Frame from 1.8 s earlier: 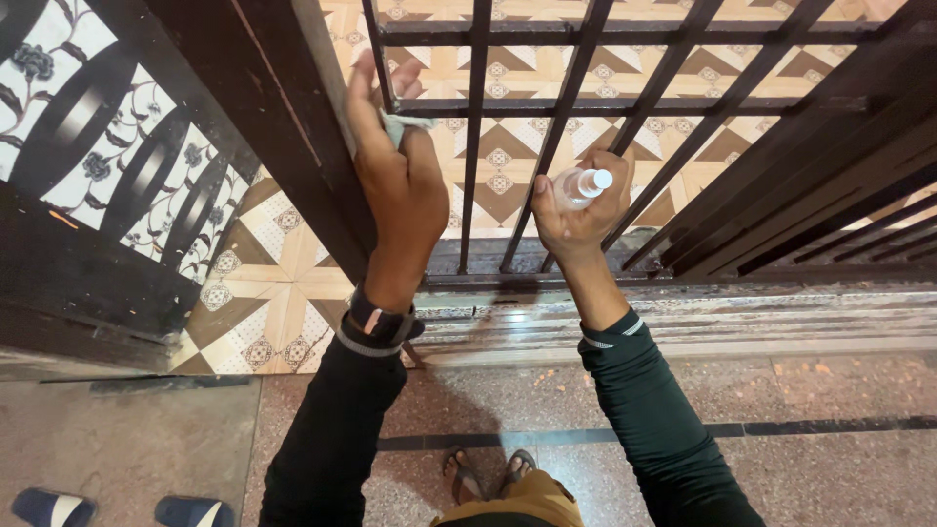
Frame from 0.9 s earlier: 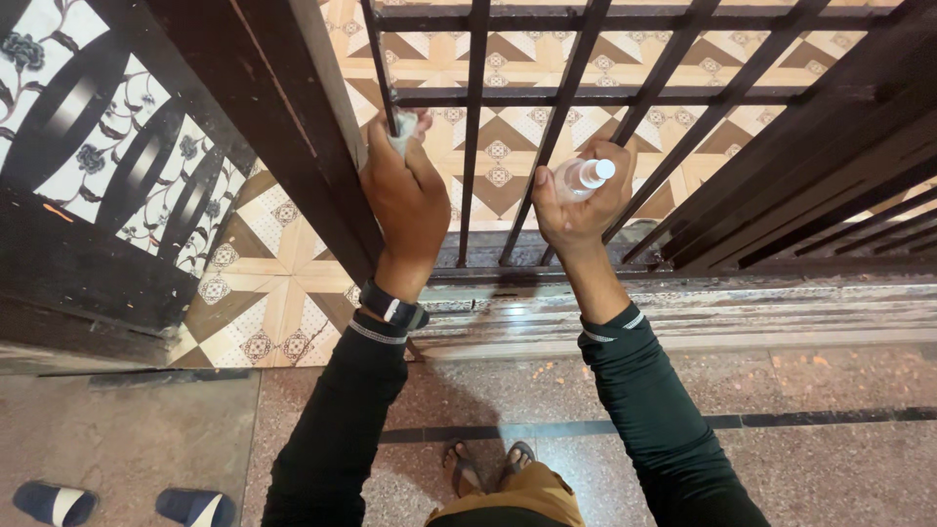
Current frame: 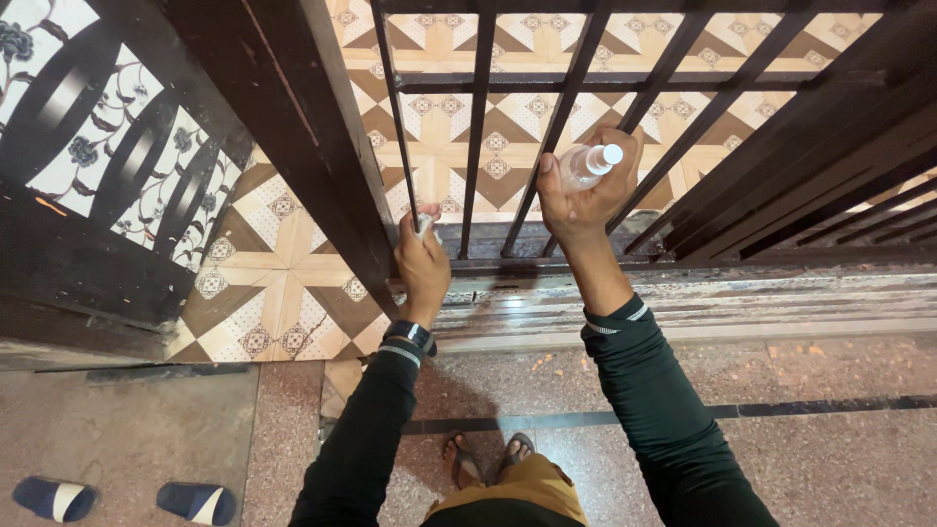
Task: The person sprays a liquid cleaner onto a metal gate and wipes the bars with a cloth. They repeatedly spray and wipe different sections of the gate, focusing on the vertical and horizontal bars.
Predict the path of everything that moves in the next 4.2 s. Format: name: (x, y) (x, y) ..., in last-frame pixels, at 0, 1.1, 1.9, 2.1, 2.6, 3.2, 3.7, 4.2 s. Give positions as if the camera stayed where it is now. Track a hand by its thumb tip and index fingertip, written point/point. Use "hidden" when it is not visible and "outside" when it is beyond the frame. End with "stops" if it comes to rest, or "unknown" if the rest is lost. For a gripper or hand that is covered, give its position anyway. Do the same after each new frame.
pale grey-green cloth: (425, 222) (411, 150) (422, 213) (423, 231) (424, 229) (368, 9) (402, 95) (403, 55)
left hand: (426, 225)/(427, 205) (424, 153)/(411, 110) (443, 216)/(443, 190) (448, 231)/(444, 217) (452, 225)/(443, 209) (422, 12)/outside (382, 104)/(402, 23) (401, 50)/outside

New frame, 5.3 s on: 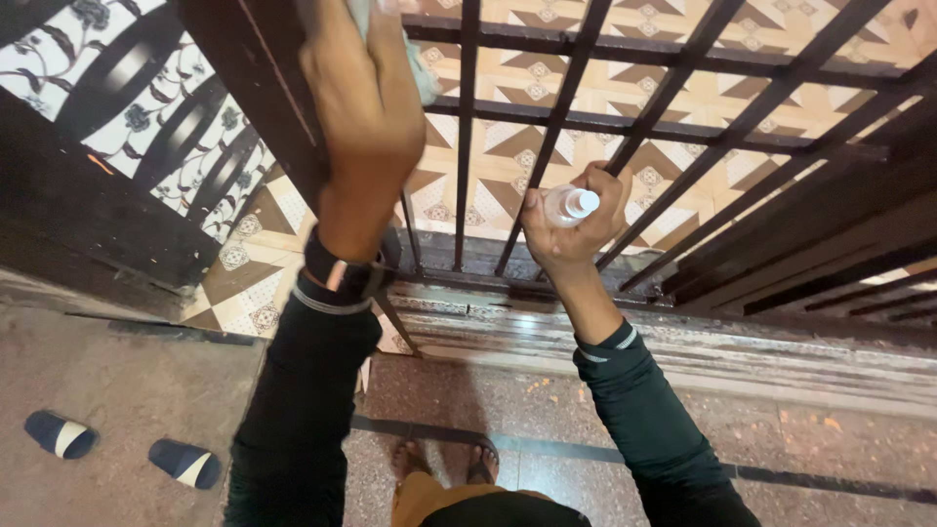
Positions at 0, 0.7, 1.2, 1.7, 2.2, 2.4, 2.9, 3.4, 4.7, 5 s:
pale grey-green cloth: (403, 56) (392, 127) (438, 221) (469, 167) (461, 178) (474, 153) (466, 151) (463, 193) (470, 146) (474, 131)
left hand: (386, 23)/outside (403, 126)/(401, 94) (445, 219)/(424, 182) (496, 169)/(487, 140) (466, 179)/(451, 155) (477, 155)/(469, 137) (506, 139)/(488, 157) (497, 181)/(479, 199) (470, 146)/(454, 113) (482, 130)/(488, 136)

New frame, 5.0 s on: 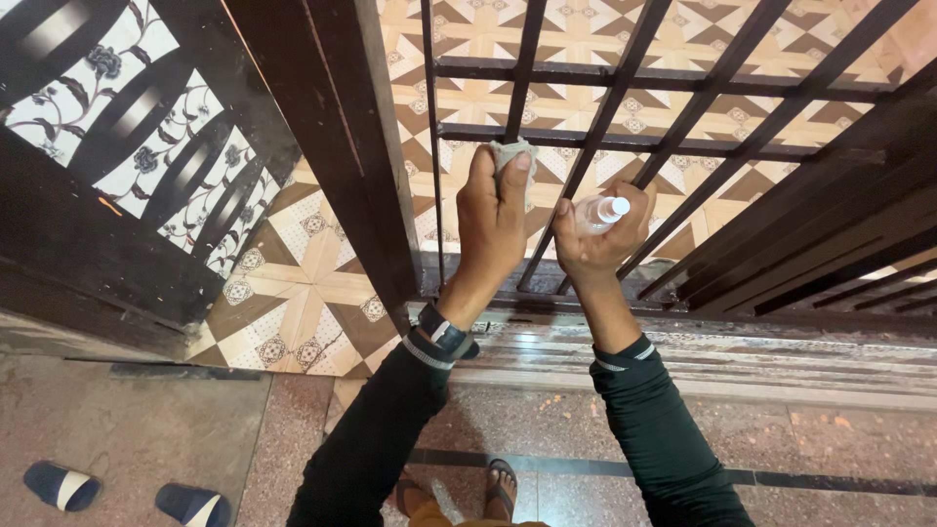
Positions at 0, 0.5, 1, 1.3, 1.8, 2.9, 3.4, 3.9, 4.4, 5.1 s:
pale grey-green cloth: (512, 158) (508, 185) (491, 250) (486, 264) (510, 148) (495, 232) (490, 264) (509, 156) (503, 194) (490, 273)
left hand: (523, 156)/(524, 161) (513, 186)/(515, 187) (496, 247)/(497, 252) (495, 261)/(498, 267) (526, 145)/(525, 156) (506, 228)/(506, 233) (499, 260)/(496, 266) (526, 154)/(525, 173) (518, 192)/(519, 200) (506, 265)/(498, 265)

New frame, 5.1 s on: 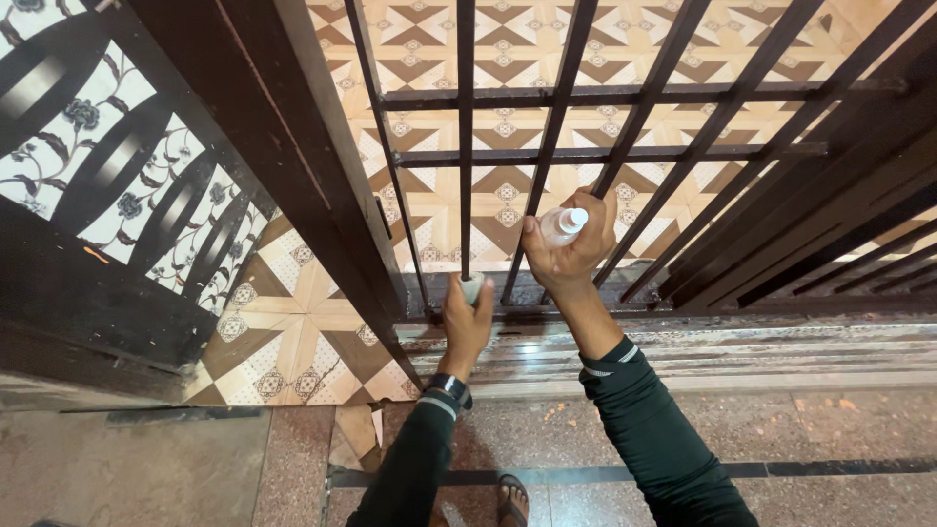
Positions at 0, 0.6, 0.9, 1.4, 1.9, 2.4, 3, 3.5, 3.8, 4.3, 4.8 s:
pale grey-green cloth: (471, 288) (472, 190) (463, 187) (464, 255) (470, 290) (460, 238) (459, 207) (460, 270) (464, 291) (455, 249) (429, 153)
left hand: (487, 279)/(479, 279) (500, 184)/(490, 188) (490, 170)/(491, 198) (481, 243)/(483, 260) (485, 285)/(475, 279) (473, 238)/(479, 220) (493, 194)/(485, 220) (483, 258)/(477, 269) (479, 287)/(472, 279) (459, 250)/(458, 231) (422, 143)/(411, 119)

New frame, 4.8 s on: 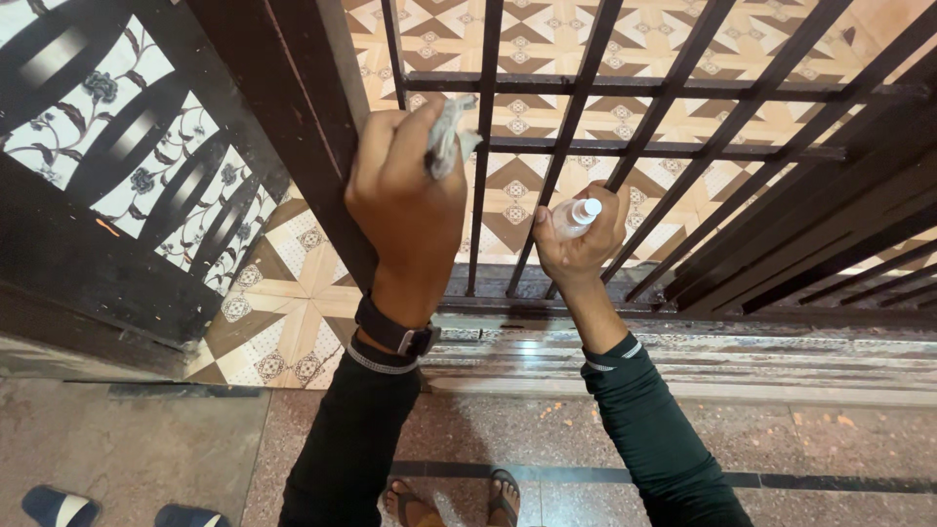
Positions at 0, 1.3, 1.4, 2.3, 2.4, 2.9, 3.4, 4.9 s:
pale grey-green cloth: (449, 135) (501, 121) (501, 130) (462, 159) (448, 155) (464, 147) (555, 149) (566, 95)
left hand: (443, 124)/(435, 99) (499, 115)/(482, 114) (500, 123)/(479, 105) (454, 167)/(444, 126) (435, 165)/(429, 123) (450, 150)/(469, 149) (538, 162)/(550, 116) (553, 103)/(560, 53)

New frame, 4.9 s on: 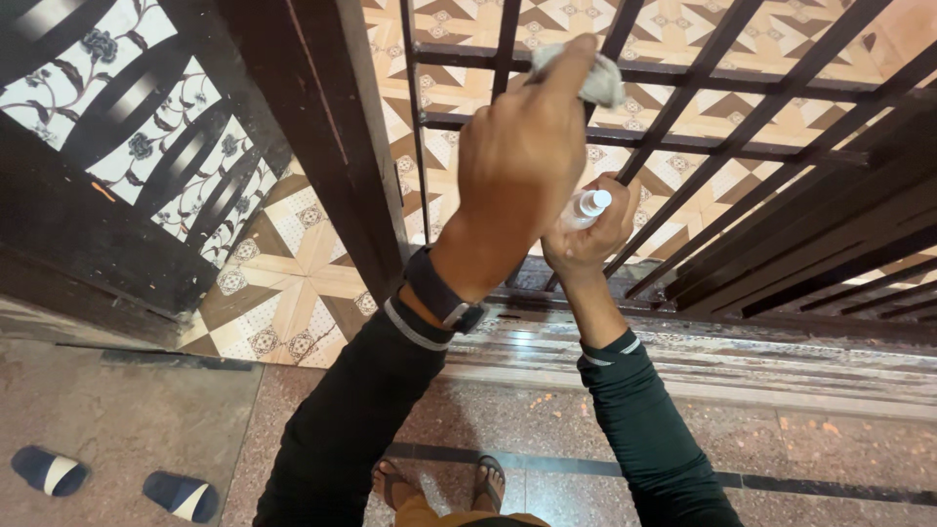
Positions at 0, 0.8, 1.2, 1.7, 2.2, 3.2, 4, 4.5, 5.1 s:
pale grey-green cloth: (586, 76) (497, 53) (475, 58) (506, 116) (491, 157) (459, 233) (452, 221) (467, 164) (494, 149)
left hand: (571, 84)/(582, 31) (483, 67)/(491, 24) (458, 74)/(460, 25) (500, 96)/(511, 115) (481, 154)/(488, 122) (444, 208)/(464, 221) (451, 209)/(456, 201) (475, 168)/(475, 174) (540, 149)/(516, 168)

